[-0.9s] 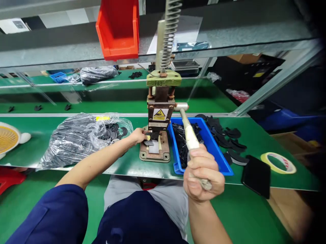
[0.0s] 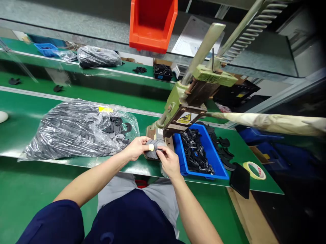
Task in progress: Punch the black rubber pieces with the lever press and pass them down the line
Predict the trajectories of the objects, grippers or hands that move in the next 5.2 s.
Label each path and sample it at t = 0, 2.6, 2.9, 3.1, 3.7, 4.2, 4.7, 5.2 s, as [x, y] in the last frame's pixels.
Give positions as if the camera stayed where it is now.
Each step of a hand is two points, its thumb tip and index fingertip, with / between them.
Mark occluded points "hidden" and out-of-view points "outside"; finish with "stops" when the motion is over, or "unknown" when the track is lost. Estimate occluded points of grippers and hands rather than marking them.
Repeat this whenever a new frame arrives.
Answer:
curved black rubber piece: [157, 147] [96, 93] stops
small black clip: hidden hidden hidden [199, 154] [190, 172] [178, 168] [174, 156] [173, 142]
left hand: [157, 148]/[153, 144] [135, 156]/[141, 152] [149, 154]/[153, 153] [159, 157]/[164, 156] [166, 170]/[170, 171] [162, 171]/[167, 170] [159, 165]/[164, 161] [159, 150]/[160, 151]
right hand: [158, 150]/[157, 147] [192, 147]/[190, 149] [198, 145]/[194, 143] [192, 152]/[183, 151] [176, 172]/[168, 170] [169, 174]/[168, 173] [168, 165]/[165, 167] [169, 159]/[164, 162]

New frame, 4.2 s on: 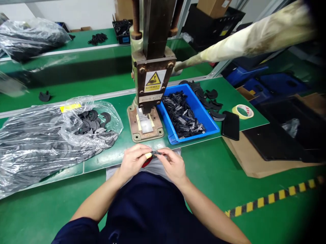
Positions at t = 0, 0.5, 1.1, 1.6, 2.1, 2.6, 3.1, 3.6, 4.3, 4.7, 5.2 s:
tape-wrapped press lever: [250, 41] [250, 41] [250, 41] [250, 41] [253, 57] [192, 108] [192, 107] [192, 107] [193, 107] stops
small black clip: [155, 152] [147, 141] [139, 125] [140, 111] [138, 111] [135, 111] [141, 113] [141, 113] [141, 113] hidden hidden
curved black rubber piece: hidden hidden hidden hidden hidden hidden hidden [113, 117] [133, 117] [136, 119] [136, 121]
left hand: [150, 154]/[154, 151] [144, 150]/[148, 144] [140, 134]/[142, 134] [136, 121]/[143, 120] [135, 122]/[143, 120] [131, 122]/[139, 120] [107, 120]/[104, 116] [109, 119]/[112, 116] [137, 119]/[129, 117] [142, 118]/[135, 117] [139, 120]/[134, 119]
right hand: [158, 154]/[157, 152] [153, 146]/[152, 148] [153, 139]/[151, 143] [184, 134]/[176, 142] unknown

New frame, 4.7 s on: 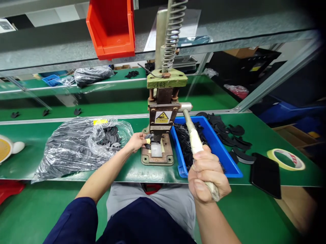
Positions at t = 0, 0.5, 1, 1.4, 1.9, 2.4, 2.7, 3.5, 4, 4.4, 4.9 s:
curved black rubber piece: hidden hidden hidden hidden hidden [116, 139] [119, 138] [130, 137] [146, 141] [150, 140] [151, 142]
left hand: [153, 142]/[147, 139] [151, 142]/[147, 141] [152, 142]/[147, 141] [152, 143]/[147, 141] [117, 138]/[118, 136] [117, 137]/[116, 134] [122, 132]/[121, 128] [130, 136]/[128, 131] [148, 141]/[146, 135] [151, 143]/[149, 139] [152, 143]/[153, 140]
right hand: [193, 177]/[195, 180] [198, 178]/[198, 181] [198, 179]/[200, 183] [197, 180]/[199, 182] [195, 179]/[202, 182] [193, 177]/[200, 182] stops

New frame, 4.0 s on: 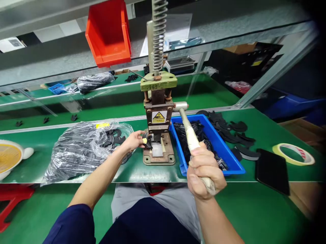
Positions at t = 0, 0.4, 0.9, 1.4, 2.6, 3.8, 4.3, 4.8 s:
tape-wrapped press lever: [193, 140] [192, 141] [193, 142] [192, 140] [225, 102] stops
curved black rubber piece: [149, 145] [152, 144] [153, 145] hidden [150, 171] [122, 116] hidden hidden
left hand: [149, 142]/[146, 136] [152, 144]/[150, 140] [153, 144]/[154, 140] unknown
right hand: [190, 173]/[195, 177] [188, 172]/[195, 176] [191, 174]/[196, 178] [189, 175]/[196, 177] [149, 172]/[151, 175] [151, 176]/[149, 176] unknown

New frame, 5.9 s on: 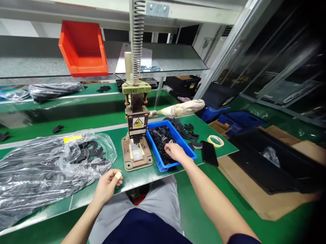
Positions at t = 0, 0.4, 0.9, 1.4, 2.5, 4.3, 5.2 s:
tape-wrapped press lever: [181, 108] [181, 108] [181, 108] [181, 108] [181, 108] hidden [165, 139]
small black clip: hidden hidden [156, 162] [144, 180] [135, 170] [133, 144] [133, 144]
left hand: [122, 173]/[122, 174] [129, 179]/[128, 179] [141, 179]/[143, 173] [137, 182]/[141, 180] [128, 171]/[131, 170] [97, 152]/[93, 152] [108, 152]/[104, 152]
right hand: [163, 151]/[164, 147] [162, 148]/[163, 144] [158, 160]/[158, 160] [144, 183]/[146, 180] [136, 173]/[137, 170] unknown

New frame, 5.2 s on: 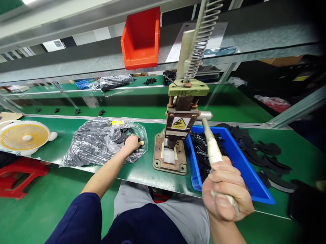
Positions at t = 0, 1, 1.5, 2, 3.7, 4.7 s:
curved black rubber piece: [140, 141] [161, 146] stops
curved black rubber piece: hidden hidden hidden hidden [140, 135] [164, 146]
left hand: [141, 142]/[137, 141] [168, 147]/[161, 145] [164, 147]/[161, 144] [164, 145]/[159, 143] [138, 137]/[139, 135] [166, 147]/[165, 143]

